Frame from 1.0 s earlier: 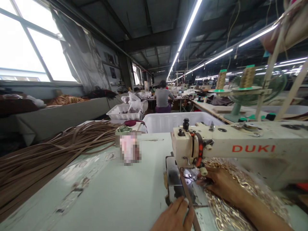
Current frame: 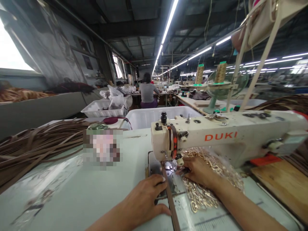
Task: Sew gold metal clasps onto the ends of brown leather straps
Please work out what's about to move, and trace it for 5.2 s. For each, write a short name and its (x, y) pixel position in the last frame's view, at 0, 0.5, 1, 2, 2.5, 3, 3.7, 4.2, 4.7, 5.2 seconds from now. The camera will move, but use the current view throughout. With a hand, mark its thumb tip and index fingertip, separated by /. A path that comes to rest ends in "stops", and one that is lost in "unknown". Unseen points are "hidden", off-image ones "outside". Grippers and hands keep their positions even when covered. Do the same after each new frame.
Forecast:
brown leather strap with gold clasp: (169, 194) (168, 189) (166, 178) (162, 167) (157, 182) outside outside outside outside (137, 225)
small metal thread snips: (182, 171) (182, 171) (183, 171) (183, 172) (190, 222) outside outside outside outside outside
left hand: (174, 219)/(171, 187) (171, 207)/(170, 184) (167, 186)/(171, 185) (160, 166)/(164, 167) (141, 201)/(146, 199) outside outside outside outside outside
right hand: (181, 172)/(179, 171) (182, 173)/(179, 172) (181, 173)/(178, 171) (184, 173)/(179, 172) (172, 227)/(164, 197) outside outside outside outside outside

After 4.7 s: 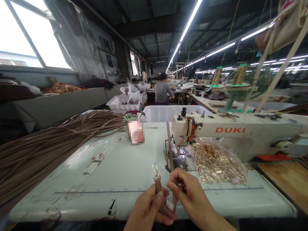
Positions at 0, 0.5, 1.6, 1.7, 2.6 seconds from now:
brown leather strap with gold clasp: (172, 192) (165, 173) (177, 198) (177, 198) (176, 194)
small metal thread snips: (181, 187) (179, 189) (174, 190) (175, 190) (172, 191)
left hand: (167, 191)/(169, 194) (167, 194)/(169, 195) (173, 199)/(172, 207) (174, 200)/(172, 209) (175, 202)/(173, 212)
right hand: (168, 184)/(172, 189) (166, 186)/(168, 189) (177, 193)/(172, 178) (176, 193)/(173, 185) (178, 194)/(176, 195)

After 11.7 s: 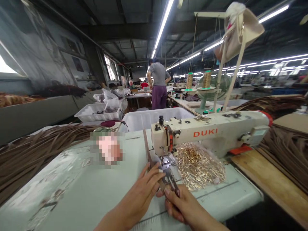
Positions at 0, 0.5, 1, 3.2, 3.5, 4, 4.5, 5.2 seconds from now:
brown leather strap with gold clasp: (153, 167) (134, 174) hidden (139, 168) (138, 176) (134, 179) (132, 178) (132, 179)
gold metal clasp: hidden hidden hidden (165, 182) (168, 177) (166, 178) (166, 182) (171, 191)
small metal thread snips: (173, 184) (199, 175) hidden (175, 181) (182, 179) (178, 186) (179, 187) (180, 184)
left hand: (158, 184)/(166, 178) (163, 199)/(163, 204) unknown
right hand: (168, 185)/(162, 200) (190, 170)/(190, 180) (188, 160)/(186, 156) (162, 186)/(166, 186) (171, 179)/(169, 181) (172, 181)/(169, 183) (170, 183)/(167, 186) (174, 188)/(172, 198)

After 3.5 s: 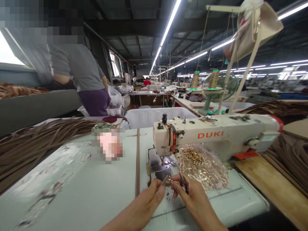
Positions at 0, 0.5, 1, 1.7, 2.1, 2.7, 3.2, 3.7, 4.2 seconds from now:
brown leather strap with gold clasp: (138, 176) (134, 179) (132, 178) (131, 179) (135, 176) (135, 170) (144, 154) (143, 150) (146, 152)
gold metal clasp: (169, 180) (167, 180) (167, 185) (172, 195) (170, 192) (170, 191) (166, 173) (164, 176) hidden
small metal thread snips: (184, 183) (180, 191) (180, 192) (182, 189) (182, 196) (182, 194) (175, 170) hidden hidden
left hand: (165, 188)/(166, 194) (162, 187)/(166, 190) (160, 189)/(163, 191) (164, 194)/(167, 201) (165, 194)/(168, 191) (167, 191)/(168, 197) (163, 172)/(162, 176) (161, 172)/(161, 174) (160, 179)/(165, 179)
right hand: (172, 182)/(170, 184) (173, 185)/(170, 187) (171, 187)/(168, 190) (175, 192)/(173, 203) (172, 193)/(175, 200) (172, 192)/(176, 200) (167, 173)/(169, 181) (173, 175)/(165, 180) (172, 176)/(164, 179)

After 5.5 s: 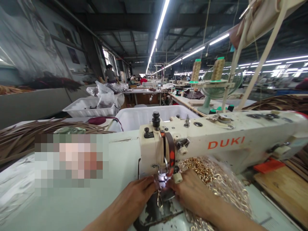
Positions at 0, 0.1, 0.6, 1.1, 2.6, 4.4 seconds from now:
brown leather strap with gold clasp: (156, 181) (157, 180) (156, 179) (157, 180) (150, 173) (121, 166)
gold metal clasp: (159, 199) (159, 196) (157, 193) (157, 195) hidden (165, 178)
left hand: (150, 189)/(163, 186) (149, 188)/(163, 185) (149, 186)/(160, 184) (150, 182)/(155, 184) (152, 184)/(160, 180) (153, 182)/(156, 186)
right hand: (176, 187)/(172, 191) (182, 183)/(179, 188) (179, 178)/(177, 182) (171, 180)/(162, 176) (160, 216)/(149, 190) (164, 178)/(164, 178)

